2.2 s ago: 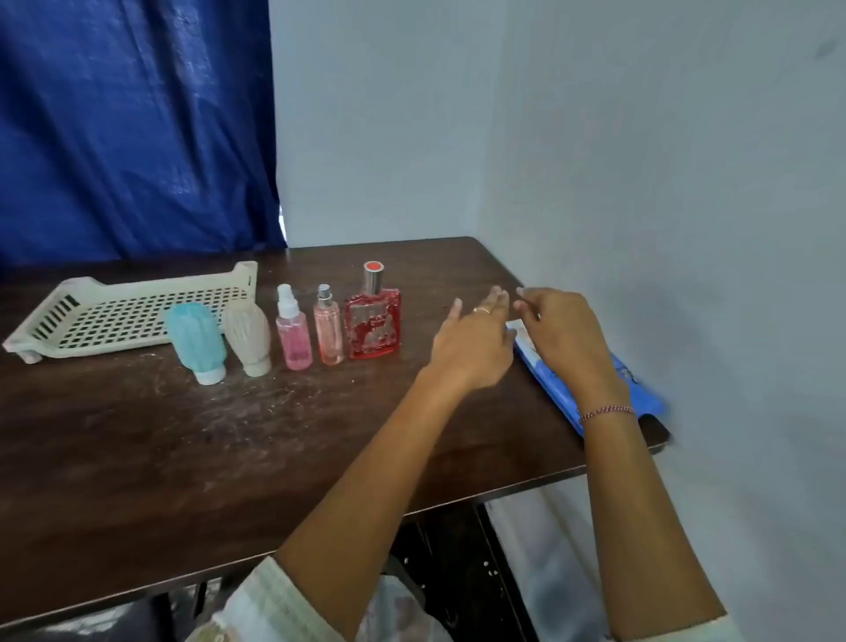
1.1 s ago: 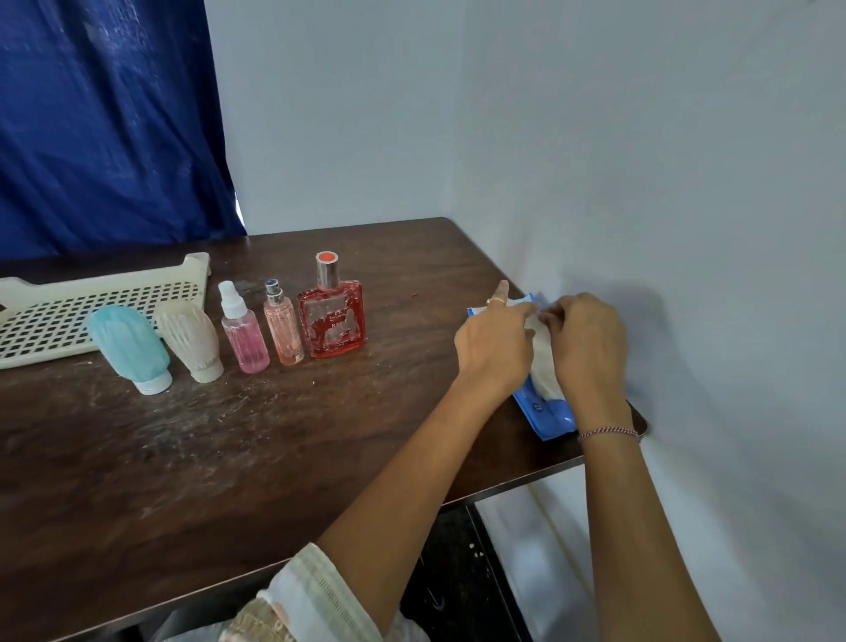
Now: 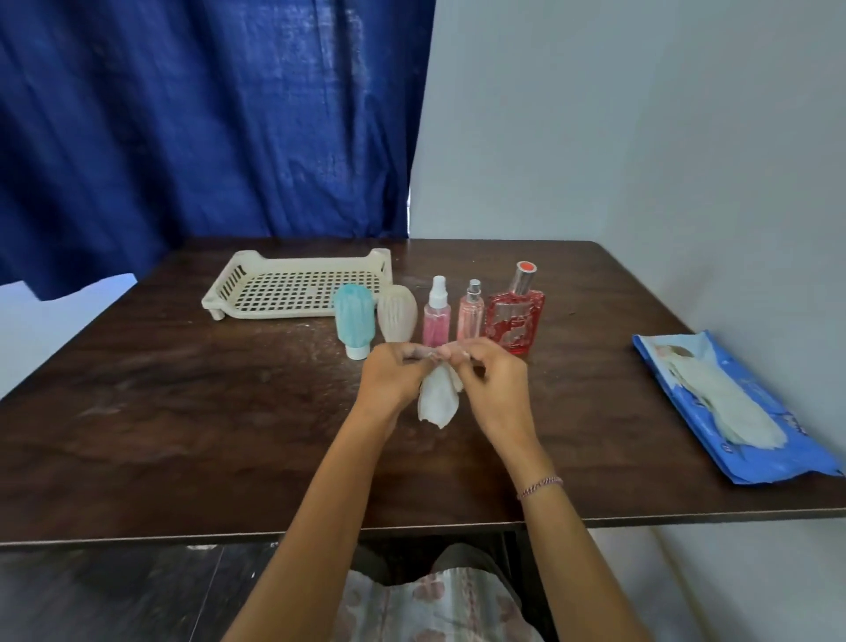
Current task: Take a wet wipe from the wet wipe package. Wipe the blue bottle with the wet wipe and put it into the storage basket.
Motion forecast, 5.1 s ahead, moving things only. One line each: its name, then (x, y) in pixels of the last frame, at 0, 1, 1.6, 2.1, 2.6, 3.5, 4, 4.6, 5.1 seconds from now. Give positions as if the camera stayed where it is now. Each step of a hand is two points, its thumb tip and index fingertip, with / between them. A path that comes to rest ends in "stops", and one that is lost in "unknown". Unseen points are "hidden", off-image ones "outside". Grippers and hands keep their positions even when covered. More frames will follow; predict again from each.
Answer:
white wet wipe: (439, 393) (393, 376) (388, 373) (358, 294) (357, 309) (354, 312) (352, 332) (346, 344) (341, 345)
blue squeeze bottle with white cap: (354, 319) (354, 319) (355, 325) (356, 347) (353, 350) stops
left hand: (440, 354)/(445, 360) (332, 293)/(333, 274) (342, 293)/(344, 277) (341, 314)/(339, 300) (340, 319)/(353, 305) (346, 328)/(365, 309) (344, 326)/(358, 295) (349, 319)/(360, 299) (346, 316)/(359, 297)
right hand: (447, 349)/(440, 348) (396, 369)/(391, 349) (393, 367)/(385, 347) (371, 303)/(371, 279) (367, 316)/(368, 295) (366, 318)/(365, 298) (349, 340)/(355, 326) (349, 349)/(352, 334) (346, 353)/(348, 338)

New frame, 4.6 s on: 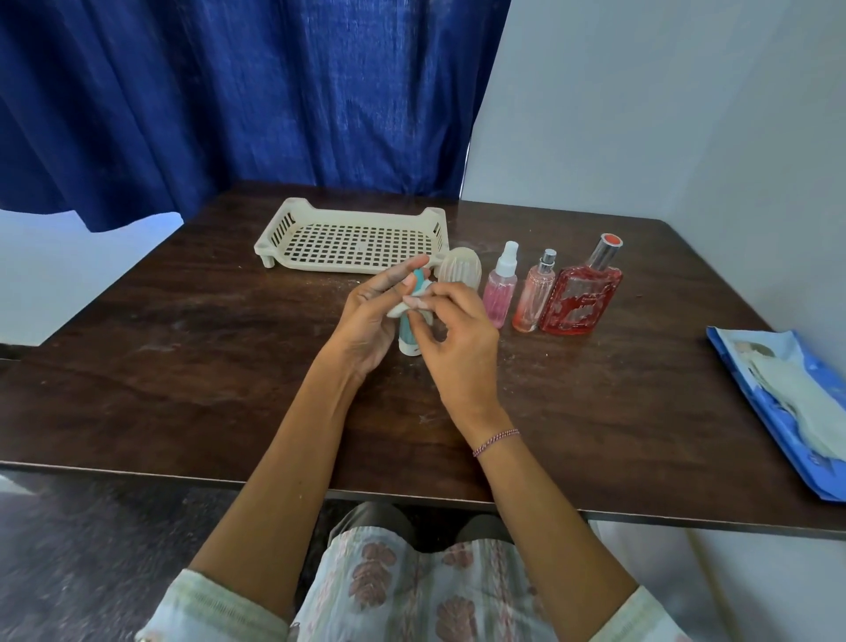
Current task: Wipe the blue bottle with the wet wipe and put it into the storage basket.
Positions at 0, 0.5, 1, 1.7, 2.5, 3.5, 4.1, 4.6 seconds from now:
white wet wipe: (410, 306) (404, 306) (398, 320) (406, 319) (403, 331) (401, 350) (408, 327) (400, 302)
blue squeeze bottle with white cap: (411, 315) (409, 314) (410, 307) (411, 303) (405, 301) stops
left hand: (416, 279)/(429, 259) (413, 276)/(428, 256) (413, 273)/(425, 255) (411, 270)/(428, 253) (399, 264)/(417, 250) (389, 260)/(413, 249) stops
right hand: (413, 311)/(418, 296) (408, 316)/(411, 300) (407, 321)/(409, 308) (407, 326)/(409, 315) (406, 336)/(406, 322) (404, 352)/(398, 335) (410, 329)/(410, 314) (405, 305)/(400, 292)

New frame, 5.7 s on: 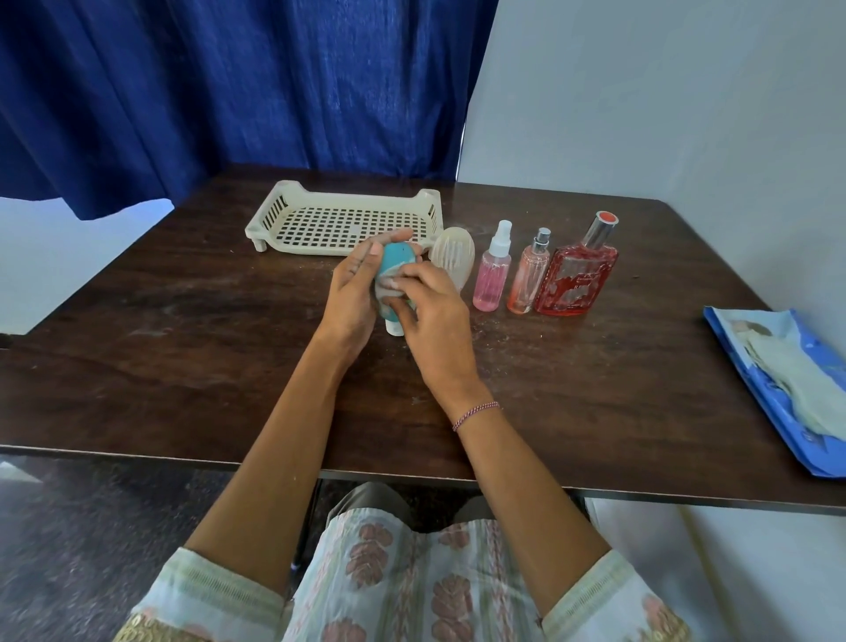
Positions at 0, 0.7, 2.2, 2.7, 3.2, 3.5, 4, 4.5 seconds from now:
white wet wipe: (389, 286) (401, 266) (423, 266) (416, 272) (414, 301) (411, 302) (404, 318) (410, 258)
left hand: (381, 246)/(412, 238) (390, 250)/(416, 240) (396, 251)/(421, 245) (395, 252)/(418, 252) (391, 246)/(417, 253) (390, 247)/(417, 254) (381, 242)/(409, 249) (385, 244)/(410, 248)
right hand: (394, 299)/(393, 275) (410, 279)/(406, 255) (429, 275)/(434, 255) (423, 280)/(425, 263) (418, 301)/(420, 285) (413, 302)/(416, 288) (400, 314)/(405, 301) (412, 253)/(416, 241)

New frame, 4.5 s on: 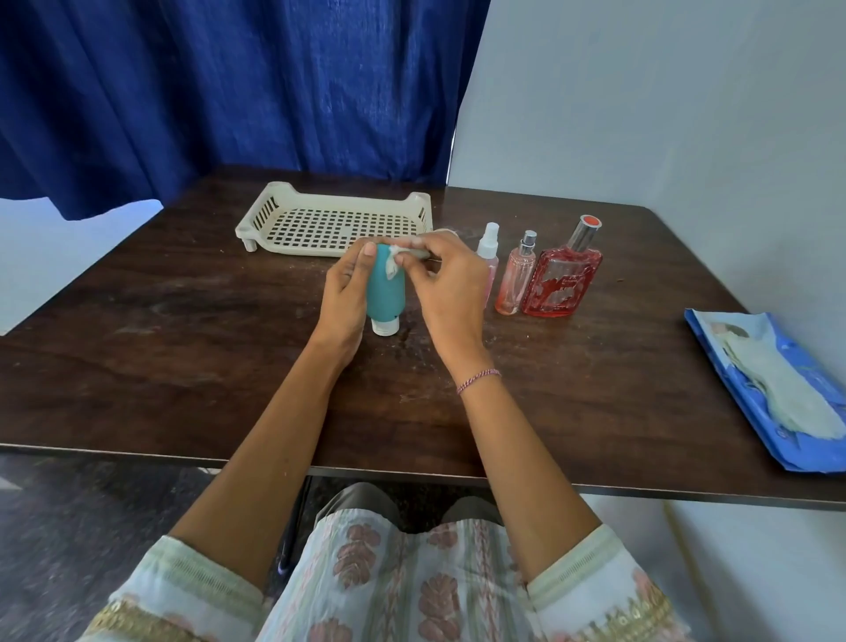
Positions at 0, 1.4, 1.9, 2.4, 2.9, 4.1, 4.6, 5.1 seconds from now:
white wet wipe: (399, 258) (398, 306) (388, 324) (391, 323) (389, 323) (394, 313) stops
left hand: (375, 244)/(399, 249) (367, 242)/(394, 251) (368, 243)/(387, 242) (404, 283)/(383, 229) (385, 262)/(376, 233) (358, 236)/(384, 240) (374, 276)/(383, 232) (393, 262)/(383, 236)
right hand: (401, 253)/(405, 241) (404, 302)/(404, 290) (391, 323)/(391, 309) (394, 323)/(393, 310) (388, 323)/(387, 312) (391, 313)/(393, 299) stops

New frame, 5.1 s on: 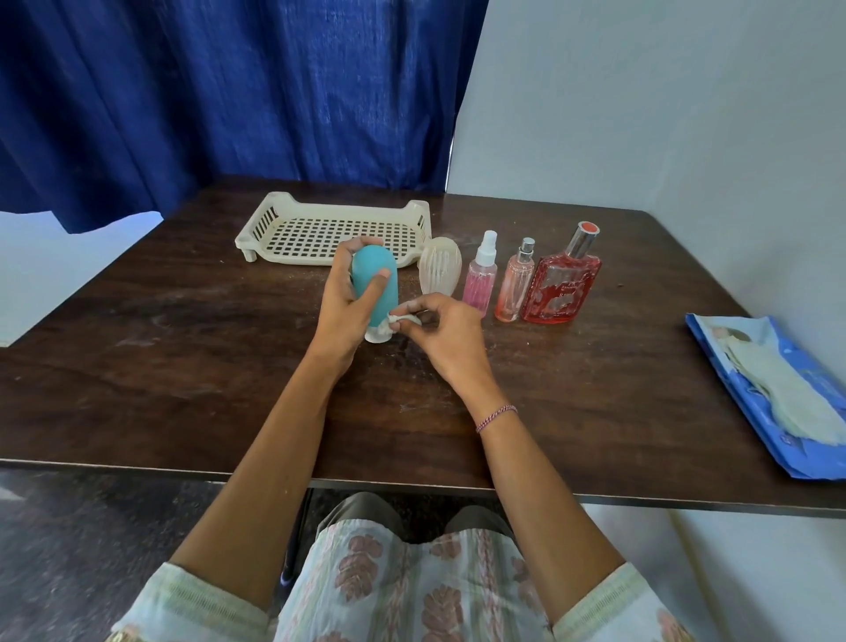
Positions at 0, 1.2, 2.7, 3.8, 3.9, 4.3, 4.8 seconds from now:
white wet wipe: (397, 322) (400, 322) (396, 276) (390, 289) (390, 296) (382, 338) (411, 301)
left hand: (391, 272)/(381, 246) (408, 281)/(388, 241) (375, 258)/(383, 275) (373, 259)/(383, 253) (374, 259)/(385, 255) (371, 257)/(389, 254) (393, 296)/(387, 246)
right hand: (392, 321)/(392, 307) (394, 321)/(398, 307) (400, 274)/(401, 260) (393, 292)/(399, 278) (389, 301)/(393, 288) (382, 335)/(382, 321) (410, 298)/(413, 285)

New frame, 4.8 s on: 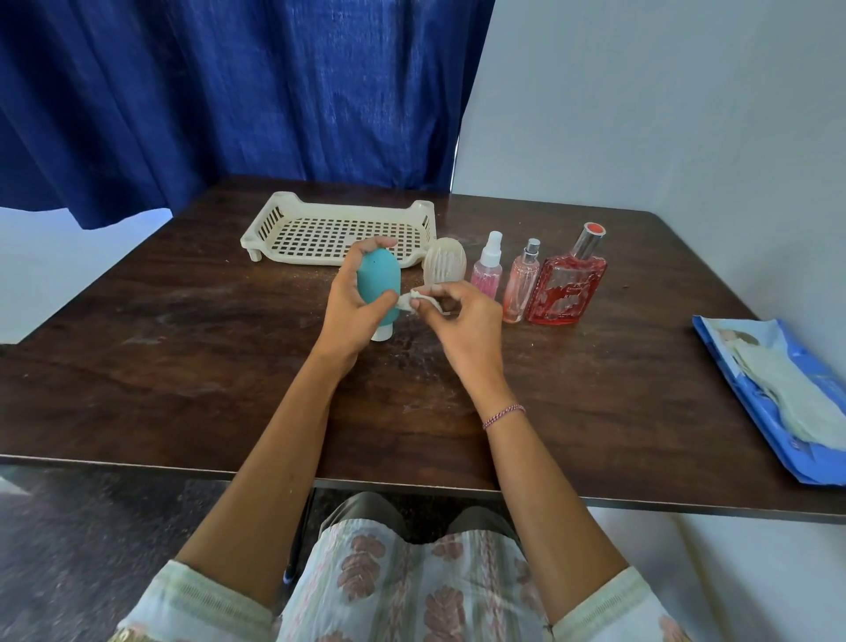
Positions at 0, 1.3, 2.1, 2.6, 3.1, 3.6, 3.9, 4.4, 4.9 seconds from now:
white wet wipe: (415, 302) (397, 314) (378, 317) (375, 313) (371, 309) (381, 305) (381, 297) (377, 291) (374, 275)
blue squeeze bottle with white cap: (379, 291) (375, 298) (380, 302) (380, 303) (381, 305) (387, 309) stops
left hand: (397, 296)/(391, 246) (349, 251)/(381, 250) (356, 254)/(396, 259) (361, 255)/(397, 257) (372, 255)/(399, 262) (379, 261)/(406, 268) (387, 260)/(414, 268) (374, 257)/(410, 271) (377, 269)/(401, 270)
right hand: (414, 298)/(417, 285) (399, 317)/(392, 305) (390, 318)/(379, 307) (384, 315)/(375, 302) (378, 315)/(370, 299) (390, 303)/(384, 285) (391, 297)/(387, 279) (396, 293)/(387, 278) (390, 277)/(381, 273)

